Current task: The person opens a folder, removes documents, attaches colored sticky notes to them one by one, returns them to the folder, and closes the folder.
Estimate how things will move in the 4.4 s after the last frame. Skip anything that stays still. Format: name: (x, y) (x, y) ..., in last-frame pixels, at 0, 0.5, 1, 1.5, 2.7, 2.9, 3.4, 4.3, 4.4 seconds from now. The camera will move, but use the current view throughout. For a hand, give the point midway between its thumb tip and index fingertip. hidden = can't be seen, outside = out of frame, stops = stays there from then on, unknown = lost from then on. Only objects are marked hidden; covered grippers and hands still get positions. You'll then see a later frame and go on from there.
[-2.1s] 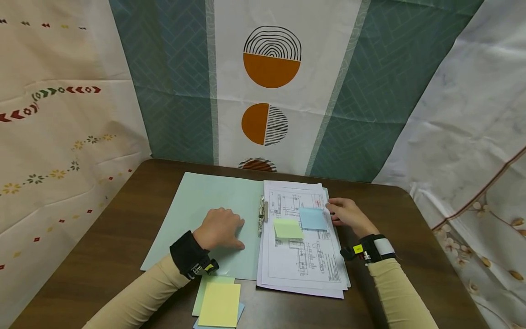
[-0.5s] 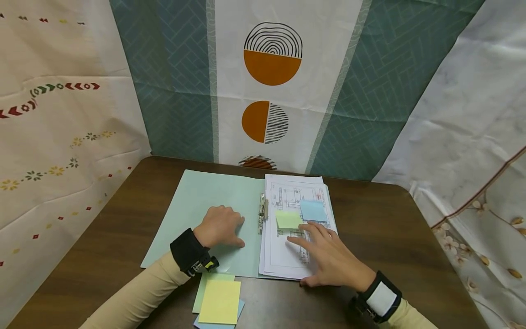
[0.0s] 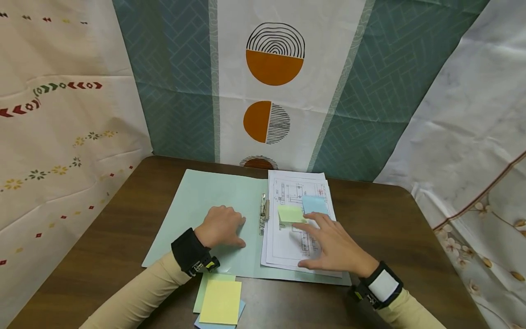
stack of printed documents with sticky notes: (300, 219) (301, 220) (300, 221) (300, 226) (300, 235) stops
left hand: (239, 237) (237, 238) (236, 239) (236, 240) (237, 238) (244, 229) (273, 249) (265, 272) (265, 270)
right hand: (293, 243) (306, 186) (303, 180) (305, 182) (304, 185) (304, 185) (306, 187) (305, 191) (305, 192)

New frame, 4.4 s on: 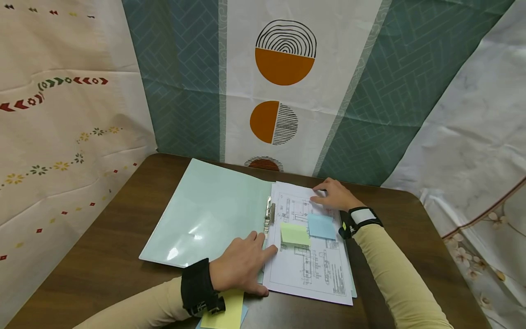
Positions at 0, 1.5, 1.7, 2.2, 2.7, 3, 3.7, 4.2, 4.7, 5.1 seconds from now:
left hand: (269, 275) (258, 268) (258, 268) (260, 268) (261, 272) (261, 274) (260, 276) (262, 275) (262, 272) (271, 270)
right hand: (310, 195) (348, 204) (344, 206) (333, 203) (332, 206) (332, 208) (332, 210) (335, 206) (335, 204) (339, 207)

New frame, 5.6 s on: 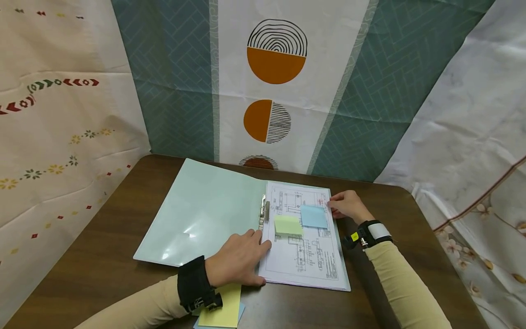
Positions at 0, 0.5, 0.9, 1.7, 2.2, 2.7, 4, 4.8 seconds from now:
left hand: (262, 268) (263, 268) (262, 265) (267, 273) (262, 282) (262, 286) stops
right hand: (327, 203) (325, 202) (327, 202) (327, 202) (327, 197) (303, 187) (262, 197) (262, 204)

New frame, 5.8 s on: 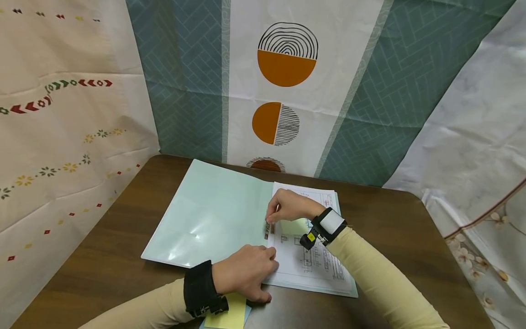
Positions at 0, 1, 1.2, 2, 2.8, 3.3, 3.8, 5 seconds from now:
left hand: (267, 287) (267, 288) (268, 287) (268, 287) (269, 287) (269, 287) (272, 277) (174, 210)
right hand: (266, 224) (262, 234) (263, 234) (262, 234) (299, 213) (328, 222) (329, 233) (330, 233)

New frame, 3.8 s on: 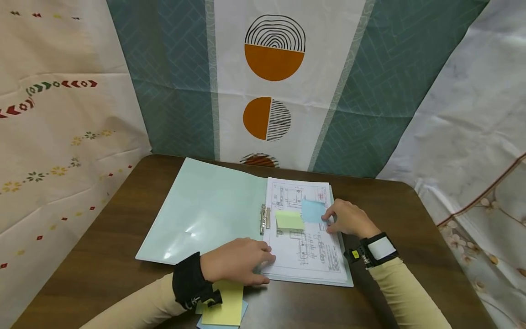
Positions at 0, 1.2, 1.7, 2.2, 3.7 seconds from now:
mint green folder with metal clip: (252, 223) (253, 225) (253, 224) hidden (290, 231)
left hand: (267, 273) (167, 210) (169, 186) unknown

